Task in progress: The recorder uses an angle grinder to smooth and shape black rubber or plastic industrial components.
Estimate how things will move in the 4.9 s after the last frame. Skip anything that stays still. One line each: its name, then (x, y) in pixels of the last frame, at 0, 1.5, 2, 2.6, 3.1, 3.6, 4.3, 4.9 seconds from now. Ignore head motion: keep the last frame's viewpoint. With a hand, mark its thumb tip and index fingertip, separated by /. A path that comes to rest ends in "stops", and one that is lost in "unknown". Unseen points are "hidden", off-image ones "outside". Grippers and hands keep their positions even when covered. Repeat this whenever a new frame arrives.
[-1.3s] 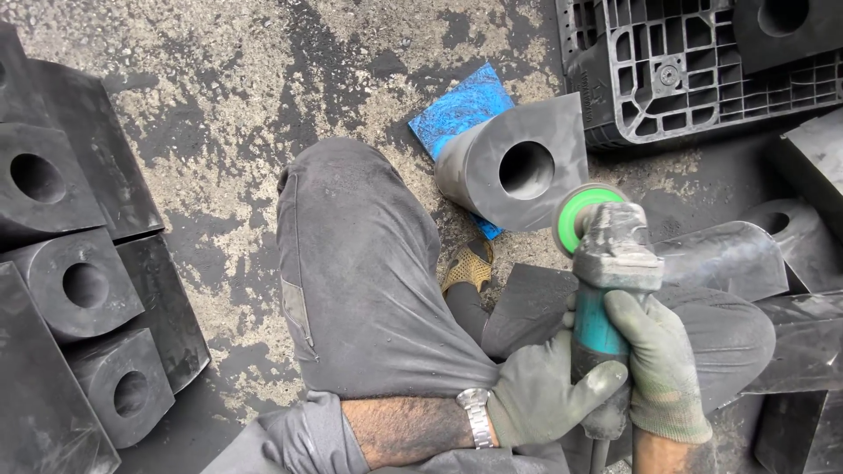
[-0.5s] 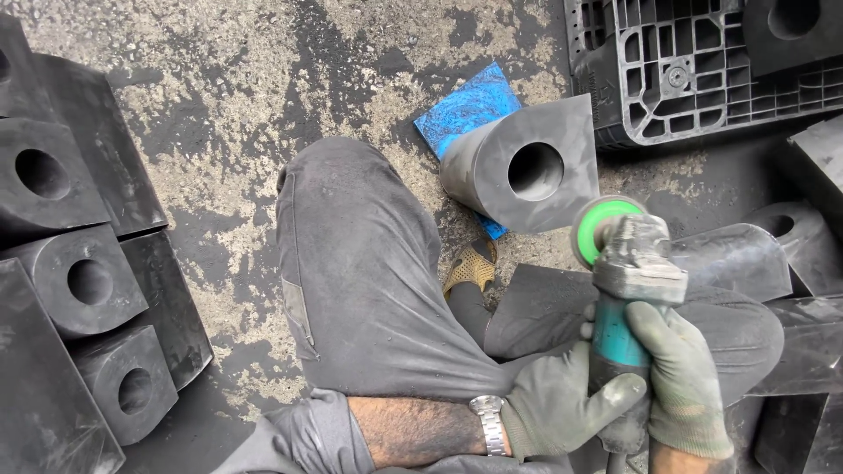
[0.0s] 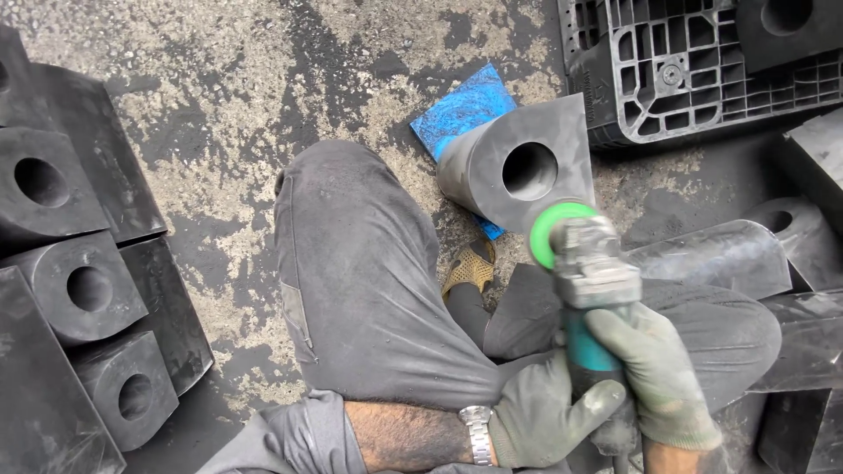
teal angle grinder with green disc: (593, 313) (600, 294) (698, 310) (699, 315) (699, 325) (697, 323) (697, 317) (648, 309)
black D-shaped rubber block with bore: (518, 165) (518, 165) (518, 165) (547, 168) (557, 161) (557, 161) (559, 139) (484, 182)
left hand: (615, 393)/(587, 363) (619, 369)/(582, 337) (599, 300)/(593, 232) (641, 113)/(637, 35) (592, 313)/(625, 263) (506, 246)/(477, 170) (587, 170)/(531, 162) (420, 161)/(403, 169)
right hand: (596, 314)/(577, 305) (600, 291)/(579, 285) (747, 325)/(688, 291) (750, 332)/(689, 284) (754, 341)/(693, 292) (751, 340)/(691, 291) (743, 333)/(688, 287) (679, 317)/(623, 287)

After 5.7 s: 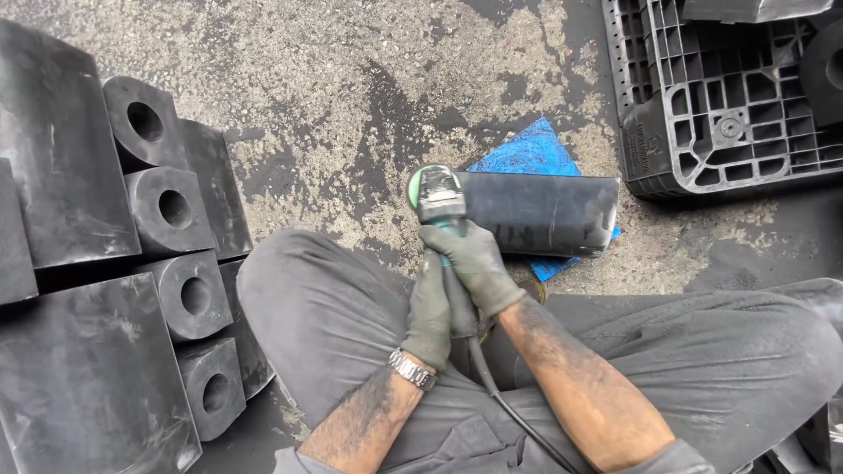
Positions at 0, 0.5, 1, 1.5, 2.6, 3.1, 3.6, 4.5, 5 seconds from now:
teal angle grinder with green disc: (445, 240) (437, 232) (452, 226) (506, 225) (549, 221) (585, 219) (602, 220) outside outside
left hand: (429, 257)/(446, 261) (413, 253)/(430, 257) (435, 245)/(439, 247) (496, 258)/(493, 252) (526, 247)/(515, 255) (545, 244)/(532, 249) (552, 262)/(546, 246) (723, 341)/(678, 297) outside
right hand: (426, 233)/(428, 227) (411, 226)/(419, 223) (429, 220)/(431, 219) (493, 217)/(493, 219) (527, 213)/(525, 214) (552, 210)/(549, 211) (561, 212)/(559, 211) (794, 249)/(751, 240) outside

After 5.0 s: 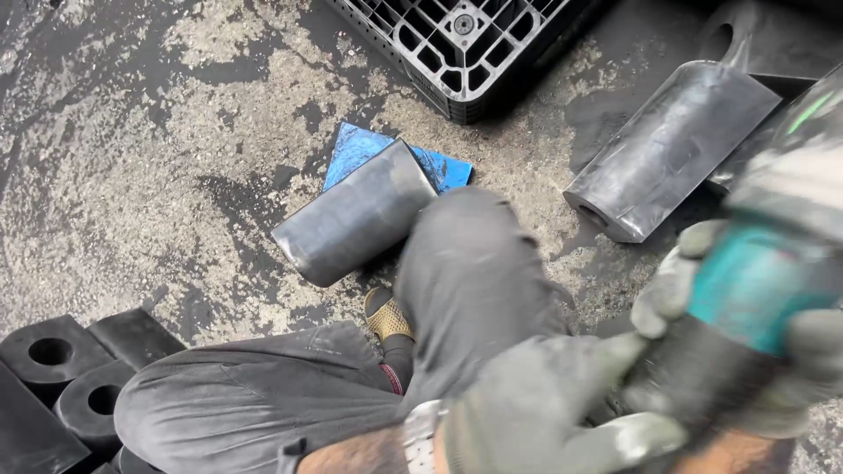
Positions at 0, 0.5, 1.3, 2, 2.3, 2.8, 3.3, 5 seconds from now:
teal angle grinder with green disc: (744, 283) (542, 248) (520, 220) (530, 187) stops
black D-shaped rubber block with bore: (356, 213) (356, 213) (356, 213) (363, 231) (261, 234) (256, 253) (96, 443) hidden
left hand: (653, 450)/(664, 376) (196, 277)/(230, 261) (288, 290)/(298, 291) (304, 270)/(322, 260) (250, 302)/(263, 273) (241, 321)/(240, 299) outside unknown
right hand: (778, 305)/(696, 246) (519, 272)/(544, 263) (503, 239)/(535, 219) (400, 190)/(420, 187) (285, 276)/(272, 220) (301, 380)/(253, 322) (274, 318)/(264, 289) (460, 431)/(423, 384)

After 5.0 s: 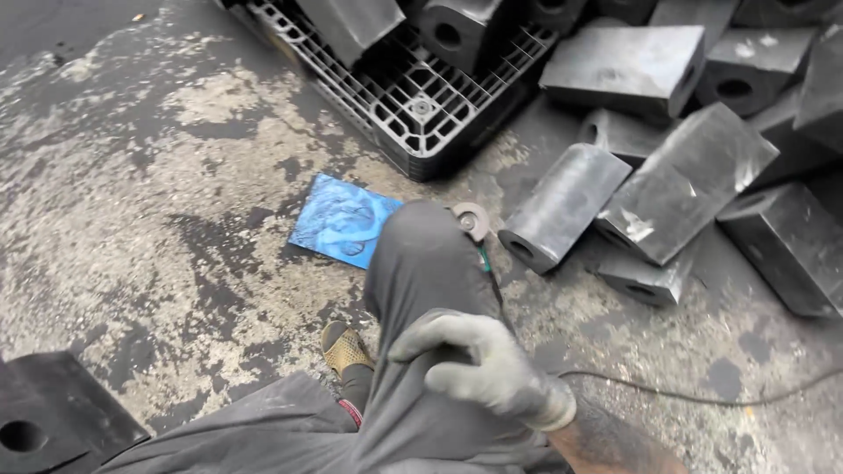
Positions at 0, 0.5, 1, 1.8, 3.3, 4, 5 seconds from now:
scuffed black D-shaped rubber block with bore: (686, 182) (686, 182) (692, 193) (671, 252) (656, 284) (606, 354) (334, 232)
right hand: (427, 382)/(401, 358) (647, 199)/(648, 203) (723, 111)/(754, 135) (720, 274)/(758, 277) (639, 334)/(701, 304) (614, 358)/(661, 359) (309, 287)/(300, 245)

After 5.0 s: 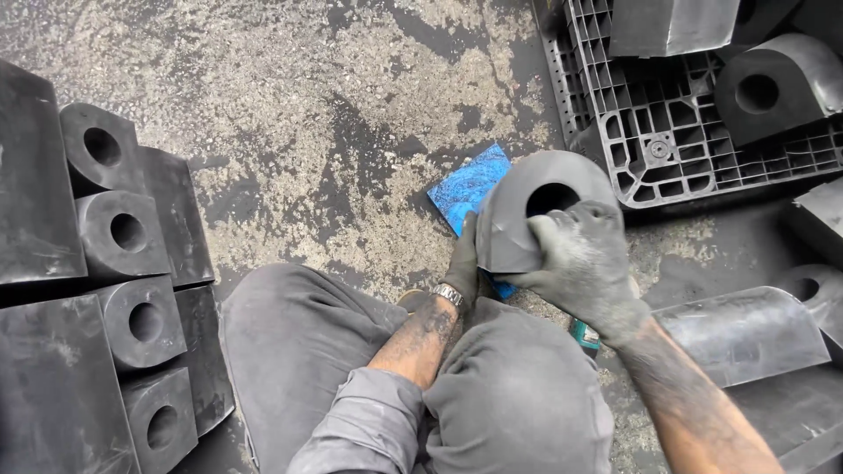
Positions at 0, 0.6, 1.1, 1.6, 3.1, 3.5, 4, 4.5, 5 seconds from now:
teal angle grinder with green disc: (585, 336) (585, 336) (595, 325) (606, 299) (596, 361) (584, 350) (572, 344) stops
scuffed black D-shaped rubber block with bore: (543, 217) (555, 201) (569, 209) (560, 206) (538, 216) stops
left hand: (473, 212)/(501, 220) (513, 188)/(505, 164) (558, 235)/(560, 211) (557, 263)/(553, 211) (588, 429)/(584, 416) (573, 414)/(574, 416) (565, 402)/(574, 405) (567, 409)/(571, 413) (565, 405)/(569, 405)
right hand: (507, 274)/(535, 230) (574, 324)/(591, 301) (569, 337)/(597, 343) (583, 312)/(601, 309) (605, 363)/(581, 352) (586, 349)/(568, 341) (574, 347)/(563, 338) (576, 352)/(565, 342) (574, 348)/(562, 335)

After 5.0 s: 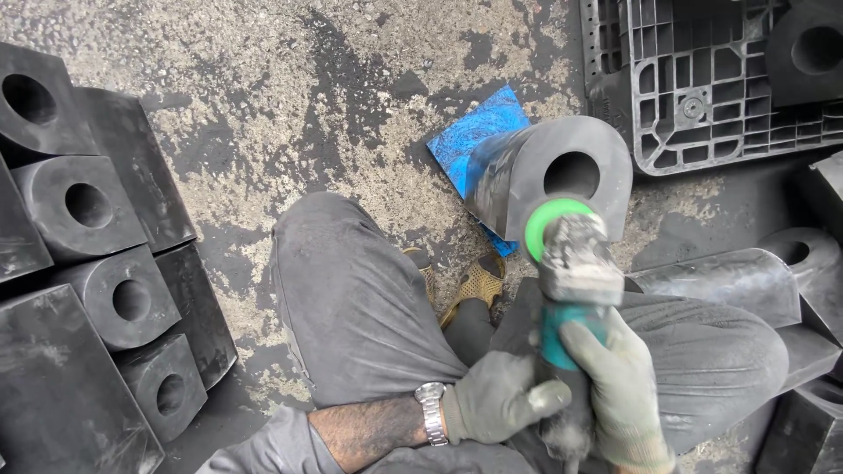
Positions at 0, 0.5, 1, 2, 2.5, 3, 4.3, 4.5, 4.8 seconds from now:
teal angle grinder with green disc: (572, 320) (570, 320) (578, 323) (602, 346) (600, 349) (609, 350) (540, 342) (562, 348) (535, 339)
left hand: (557, 390)/(553, 376) (557, 390)/(560, 373) (562, 393)/(555, 376) (577, 428)/(580, 415) (576, 434)/(580, 416) (594, 451)/(573, 413) (538, 416)/(540, 408) (549, 419)/(551, 410) (535, 412)/(533, 404)
right hand: (572, 325)/(556, 303) (567, 328)/(555, 301) (576, 332)/(563, 308) (605, 351)/(585, 329) (606, 357)/(587, 328) (614, 346)/(591, 328) (538, 343)/(527, 326) (561, 346)/(545, 331) (530, 340)/(521, 322)

